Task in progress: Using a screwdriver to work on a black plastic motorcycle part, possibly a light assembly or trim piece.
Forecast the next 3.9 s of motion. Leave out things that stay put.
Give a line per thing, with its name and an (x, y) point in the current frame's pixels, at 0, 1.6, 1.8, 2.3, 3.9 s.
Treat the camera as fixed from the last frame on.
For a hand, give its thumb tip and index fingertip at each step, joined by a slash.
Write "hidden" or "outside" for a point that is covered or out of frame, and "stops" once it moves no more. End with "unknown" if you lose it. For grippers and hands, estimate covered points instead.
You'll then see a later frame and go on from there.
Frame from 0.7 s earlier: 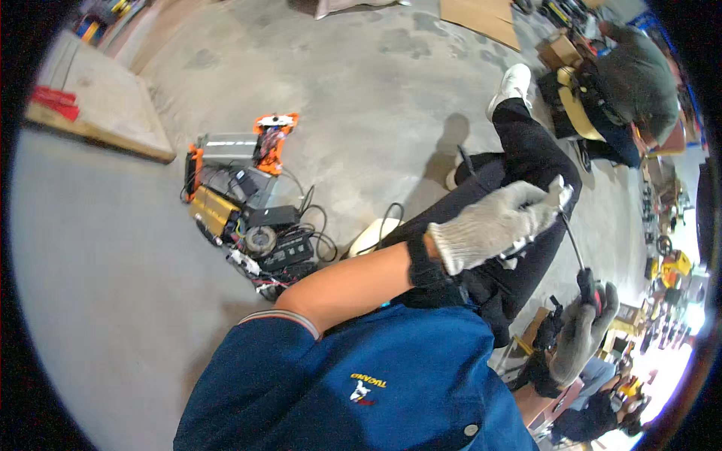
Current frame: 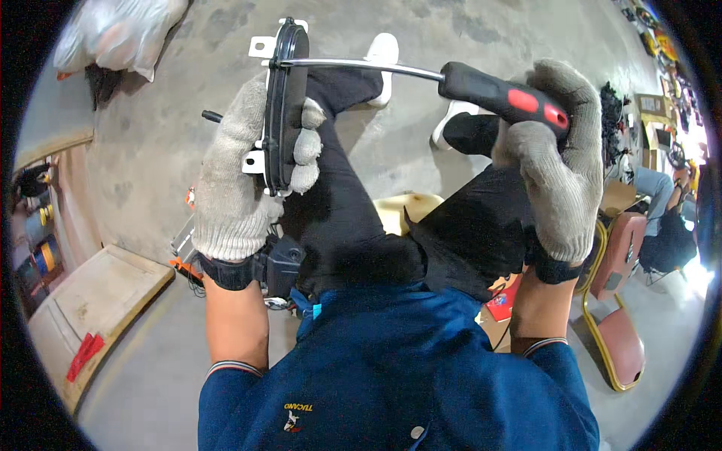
black plastic motorcycle light assembly with metal brackets: (284, 107) (297, 142) (294, 147) (282, 180) (270, 99)
screwdriver with black and red handle: (465, 83) (431, 135) (425, 147) (410, 172) (443, 41)
left hand: (239, 89)/(297, 87) (273, 121)/(305, 116) (274, 128)/(305, 123) (257, 164)/(287, 160) (258, 82)/(278, 98)
right hand: (527, 111)/(537, 64) (494, 147)/(493, 116) (480, 166)/(481, 124) (458, 180)/(462, 148) (487, 66)/(455, 69)

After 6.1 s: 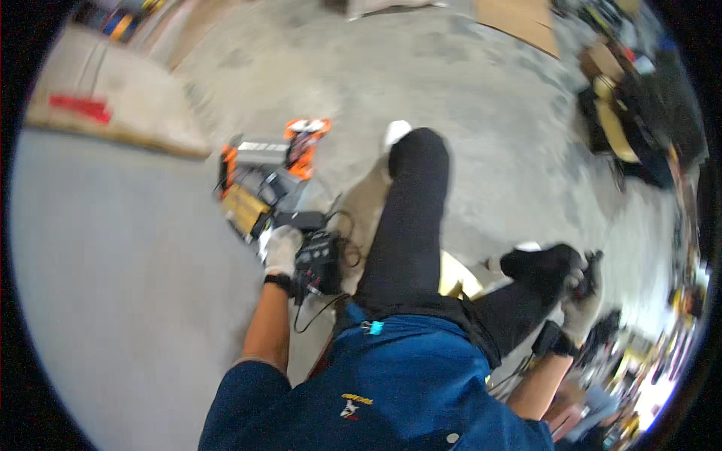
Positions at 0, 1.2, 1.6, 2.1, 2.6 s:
screwdriver with black and red handle: (591, 271) (471, 352) (471, 352) (471, 352) hidden
left hand: (294, 235)/(292, 228) (559, 203)/(541, 189) (579, 242)/(564, 247) (588, 266)/(588, 285) (564, 273)/(576, 271)
right hand: (598, 263)/(589, 253) (402, 348)/(397, 348) (492, 376)/(493, 370) (579, 293)/(592, 283) (568, 282)/(572, 277)

